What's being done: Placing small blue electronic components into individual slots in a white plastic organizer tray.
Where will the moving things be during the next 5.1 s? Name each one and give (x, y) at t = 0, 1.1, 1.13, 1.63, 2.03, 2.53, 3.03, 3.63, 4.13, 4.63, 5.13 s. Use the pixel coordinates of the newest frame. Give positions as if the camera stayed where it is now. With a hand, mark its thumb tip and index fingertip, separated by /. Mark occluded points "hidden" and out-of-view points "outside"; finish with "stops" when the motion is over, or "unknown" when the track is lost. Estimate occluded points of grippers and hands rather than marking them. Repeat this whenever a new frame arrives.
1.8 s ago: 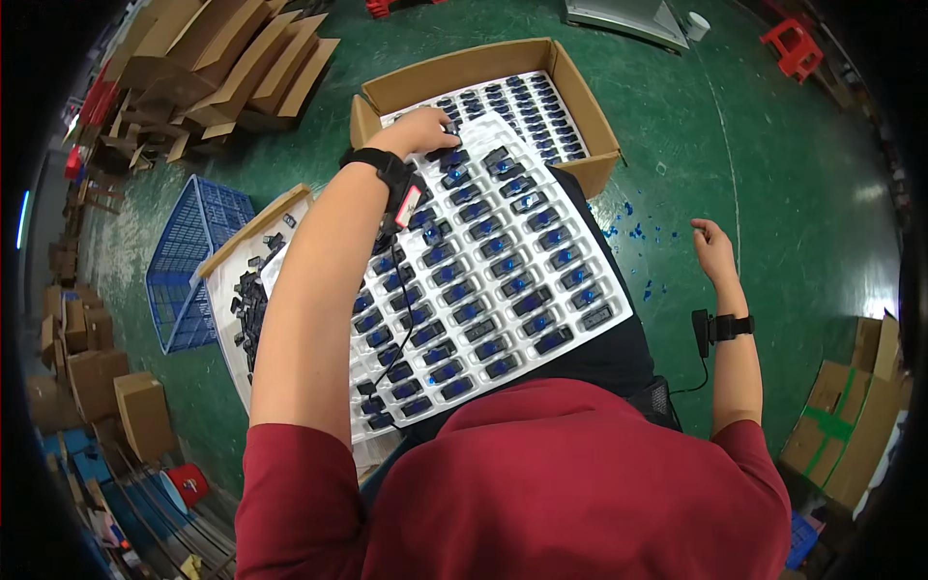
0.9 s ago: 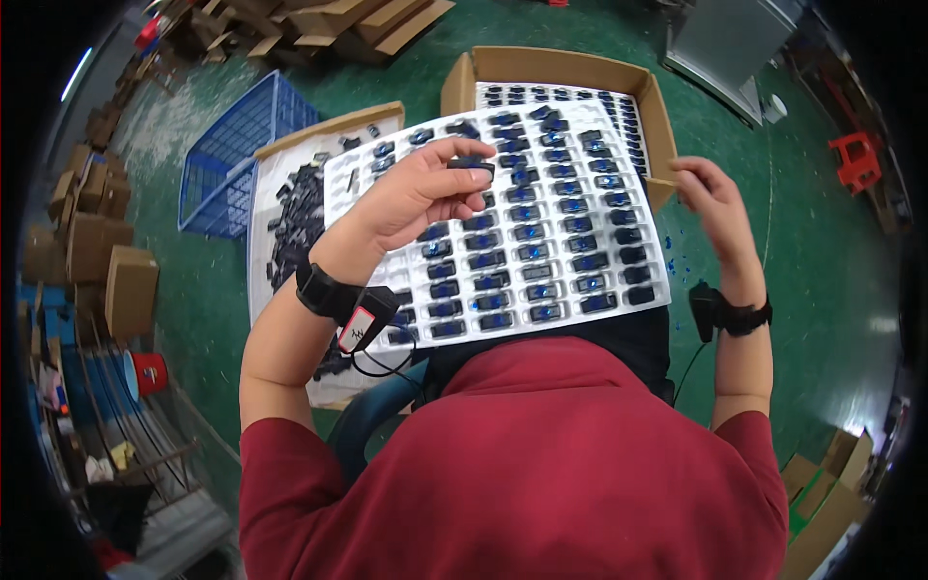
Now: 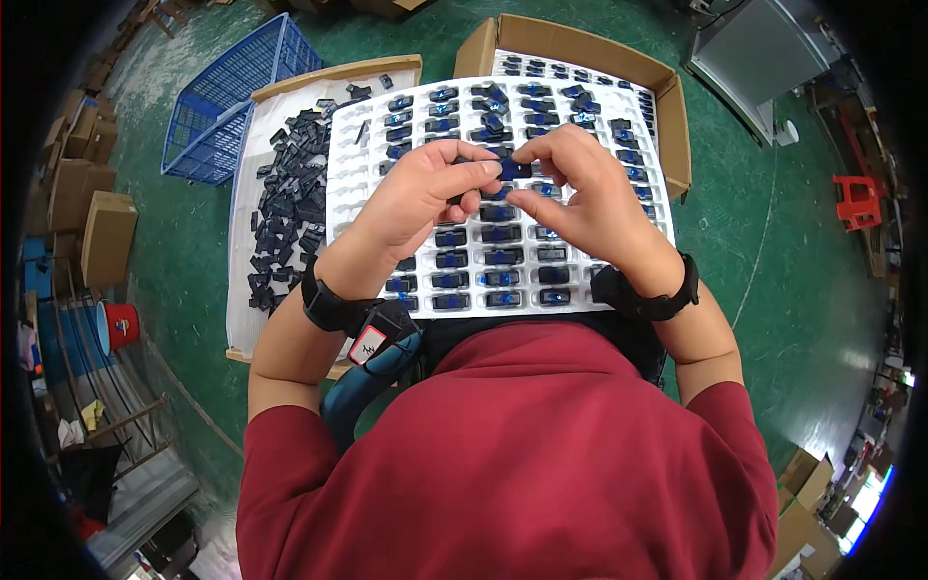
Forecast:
small dark blue component: (510, 168) (330, 188) (318, 199) (308, 203) (404, 195) (431, 222) (427, 223) hidden hidden hidden hidden
small dark blue component: hidden (379, 172) (379, 172) (379, 172) (379, 172) (379, 172) (379, 172) (379, 172) (394, 171) (398, 169) (384, 160)
blue protective film scraps: hidden (563, 138) (555, 141) hidden hidden hidden hidden hidden (489, 164) (494, 185) (490, 195)
left hand: (491, 164)/(494, 165) (322, 192)/(324, 191) (307, 205)/(308, 204) (298, 212)/(301, 180) (396, 198)/(407, 168) (419, 219)/(437, 184) (420, 232)/(437, 178) (301, 209)/(301, 192) (404, 172)/(379, 178) (403, 167)/(380, 179) (388, 154)/(390, 156)
right hand: (524, 195)/(522, 162) (556, 145)/(557, 148) (553, 146)/(554, 150) (505, 162)/(509, 165) (466, 188)/(453, 187) (443, 231)/(438, 216) (444, 223)/(448, 215) (497, 158)/(501, 163) (496, 164)/(499, 171) (495, 172)/(499, 181) (494, 175)/(487, 174)

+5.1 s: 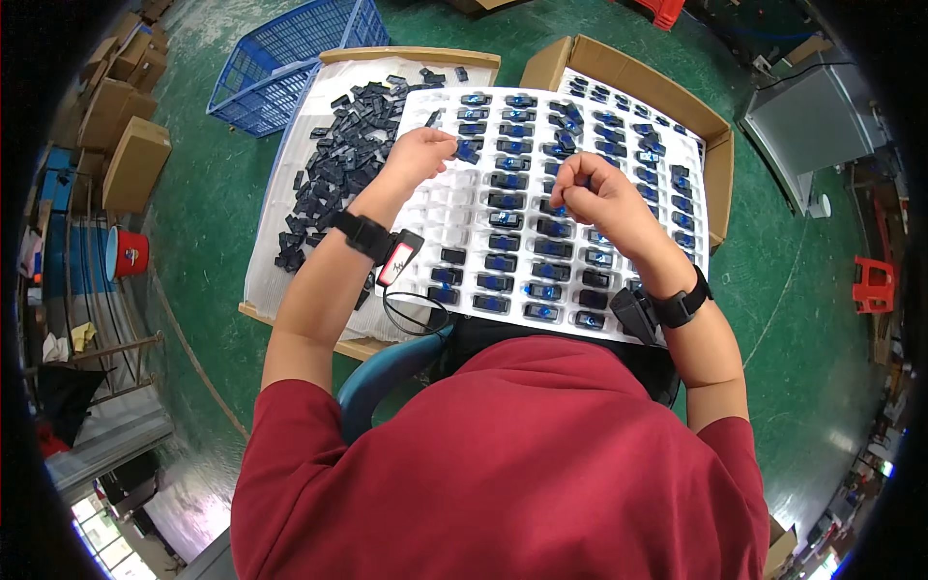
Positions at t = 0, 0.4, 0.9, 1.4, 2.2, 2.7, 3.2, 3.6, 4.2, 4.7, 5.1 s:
small dark blue component: (465, 151) (506, 169) (514, 188) (516, 192) (526, 190) (542, 205) (544, 225) (543, 231) hidden hidden hidden
blue protective film scraps: (560, 210) hidden hidden hidden hidden hidden hidden hidden (602, 163) (603, 175) (596, 177)
left hand: (458, 145)/(457, 148) (496, 161)/(496, 162) (510, 178)/(507, 181) (512, 181)/(510, 187) (517, 185)/(515, 184) (485, 215)/(509, 204) (493, 236)/(520, 232) (489, 238)/(513, 234) (352, 153)/(345, 150) (475, 145)/(443, 145) (468, 139)/(445, 144)
right hand: (567, 192)/(561, 189) (528, 184)/(526, 177) (526, 205)/(532, 193) (533, 205)/(538, 199) (540, 190)/(548, 192) (573, 188)/(567, 182) (539, 241)/(544, 223) (544, 214)/(547, 208) (615, 151)/(607, 163) (611, 168)/(609, 176) (604, 172)/(602, 178)

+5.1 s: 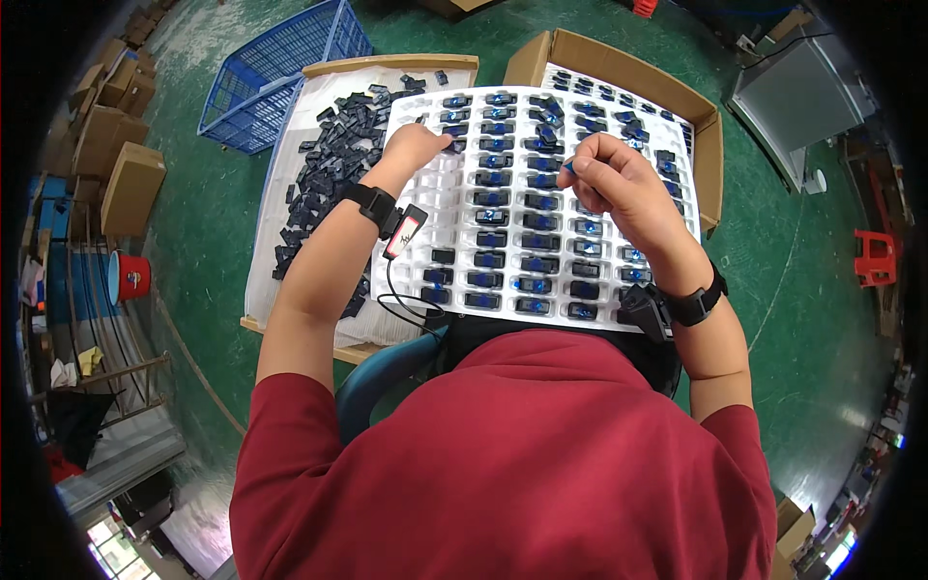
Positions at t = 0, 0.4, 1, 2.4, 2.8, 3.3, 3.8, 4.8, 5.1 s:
small dark blue component: (455, 146) (450, 143) (516, 175) (539, 196) (534, 199) (534, 211) (526, 212) hidden hidden
blue protective film scraps: (570, 167) (563, 170) (544, 166) (577, 180) (563, 198) (556, 198) (562, 202) hidden hidden
left hand: (450, 142)/(428, 148) (444, 133)/(441, 142) (504, 158)/(507, 157) (483, 201)/(513, 196) (485, 220)/(514, 209) (488, 230)/(515, 222) (485, 231)/(514, 223) (403, 122)/(396, 115) (408, 131)/(412, 125)
right hand: (576, 161)/(575, 167) (570, 161)/(570, 169) (533, 179)/(531, 166) (563, 191)/(554, 189) (538, 224)/(546, 208) (537, 217)/(534, 197) (536, 218)/(546, 211) (599, 182)/(587, 177) (597, 183)/(580, 183)

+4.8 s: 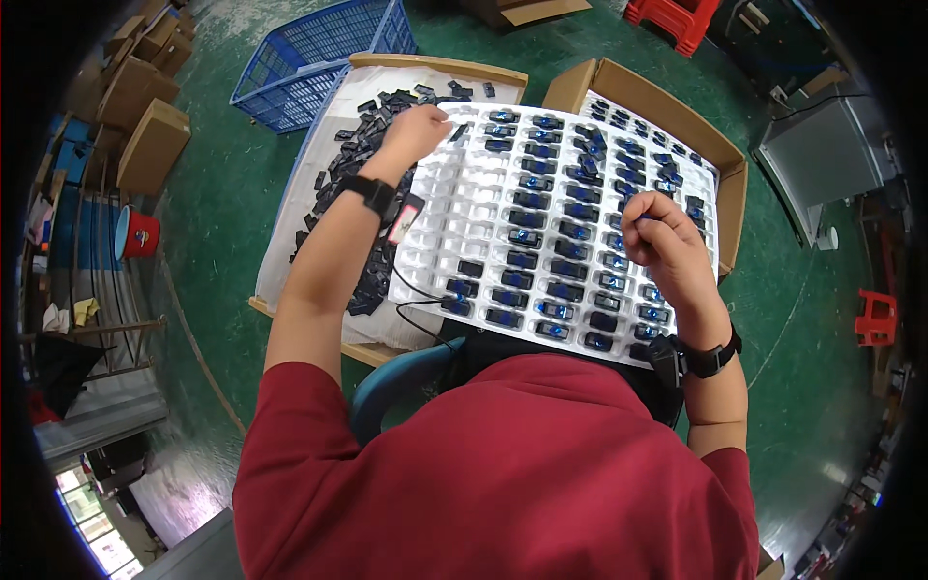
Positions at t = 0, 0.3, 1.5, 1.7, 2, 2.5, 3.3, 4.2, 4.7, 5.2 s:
small dark blue component: (458, 132) (462, 133) (562, 192) hidden hidden hidden hidden hidden hidden hidden
small dark blue component: (470, 268) (470, 268) (470, 268) (470, 268) (470, 268) (470, 268) (470, 268) (473, 273) (483, 236) (517, 245)
left hand: (447, 128)/(440, 120) (449, 139)/(454, 132) (527, 175)/(539, 171) (415, 139)/(417, 131) (412, 185)/(407, 182) (475, 270)/(461, 261) (468, 265)/(463, 262) (474, 277)/(466, 268) (475, 214)/(474, 216) (508, 223)/(505, 222)
right hand: (640, 223)/(629, 216) (638, 224)/(622, 221) (590, 190)/(595, 188) (622, 180)/(623, 187) (620, 190)/(622, 196) (618, 199)/(620, 202) (607, 202)/(610, 205) (602, 205)/(606, 208) (565, 234)/(557, 231) (517, 261)/(530, 241)

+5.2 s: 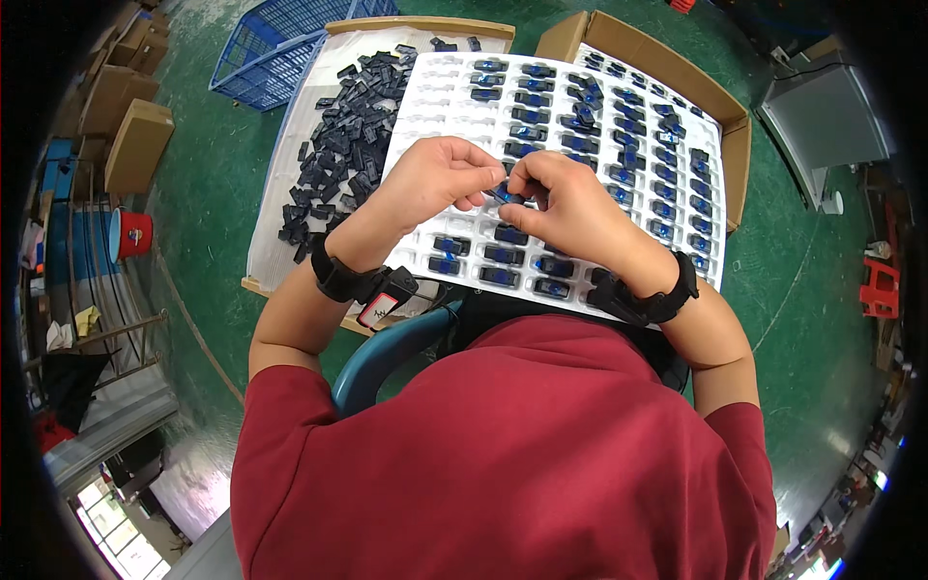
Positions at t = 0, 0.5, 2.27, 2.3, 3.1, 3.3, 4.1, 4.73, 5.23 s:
small dark blue component: (486, 94) (486, 94) (486, 94) (486, 94) (513, 88) (502, 88) (579, 113) (589, 132) (599, 137)
left hand: (498, 174)/(495, 174) (503, 178)/(499, 177) (362, 146)/(373, 126) (359, 139)/(370, 119) (484, 99)/(449, 99) (471, 91)/(449, 101) (528, 112)/(528, 107) (547, 135)/(546, 130) (544, 139)/(546, 132)
right hand: (511, 214)/(523, 192) (517, 208)/(525, 193) (660, 158)/(662, 163) (662, 159)/(664, 165) (650, 185)/(654, 186) (652, 186)/(658, 185) (563, 155)/(575, 137) (564, 162)/(571, 145) (565, 167)/(573, 146)

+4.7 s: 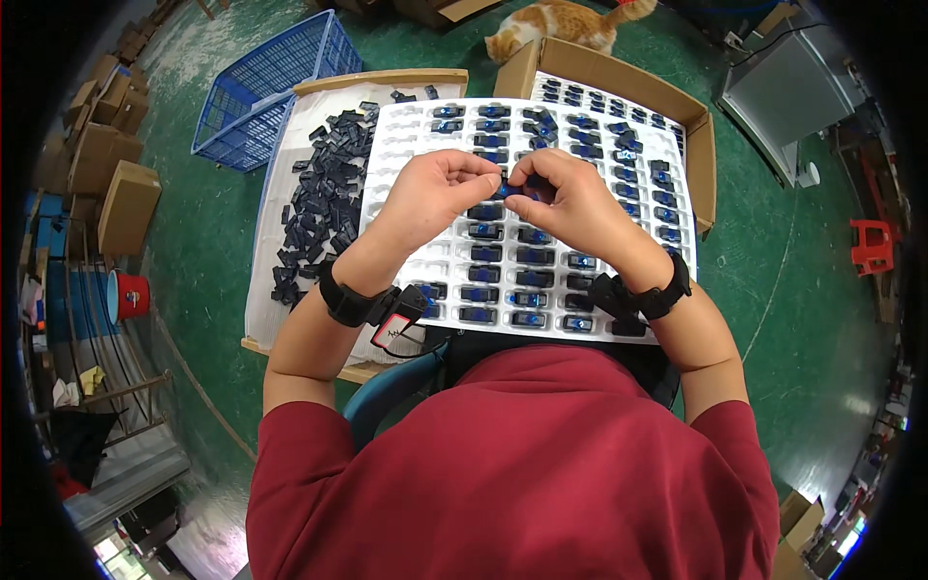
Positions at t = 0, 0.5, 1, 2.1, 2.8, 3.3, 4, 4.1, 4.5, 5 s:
small dark blue component: (505, 188) (512, 192) (516, 196) (517, 195) (511, 194) (419, 163) (316, 202) (326, 203) (332, 205) (323, 217)
blue protective film scraps: hidden hidden hidden hidden hidden hidden (454, 133) (467, 142) (481, 104) hidden
left hand: (496, 181)/(497, 175) (493, 185)/(497, 177) (496, 190)/(498, 177) (500, 186)/(501, 175) (504, 194)/(506, 182) (422, 165)/(429, 159) (323, 209)/(328, 203) (336, 209)/(342, 204) (356, 208)/(363, 204) (353, 221)/(359, 215)
right hand: (514, 204)/(520, 186) (516, 208)/(520, 187) (521, 210)/(520, 185) (519, 217)/(528, 187) (524, 207)/(530, 191) (539, 193)/(541, 184) (440, 148)/(446, 144) (459, 158)/(463, 153) (469, 125)/(476, 119) (548, 60)/(561, 55)

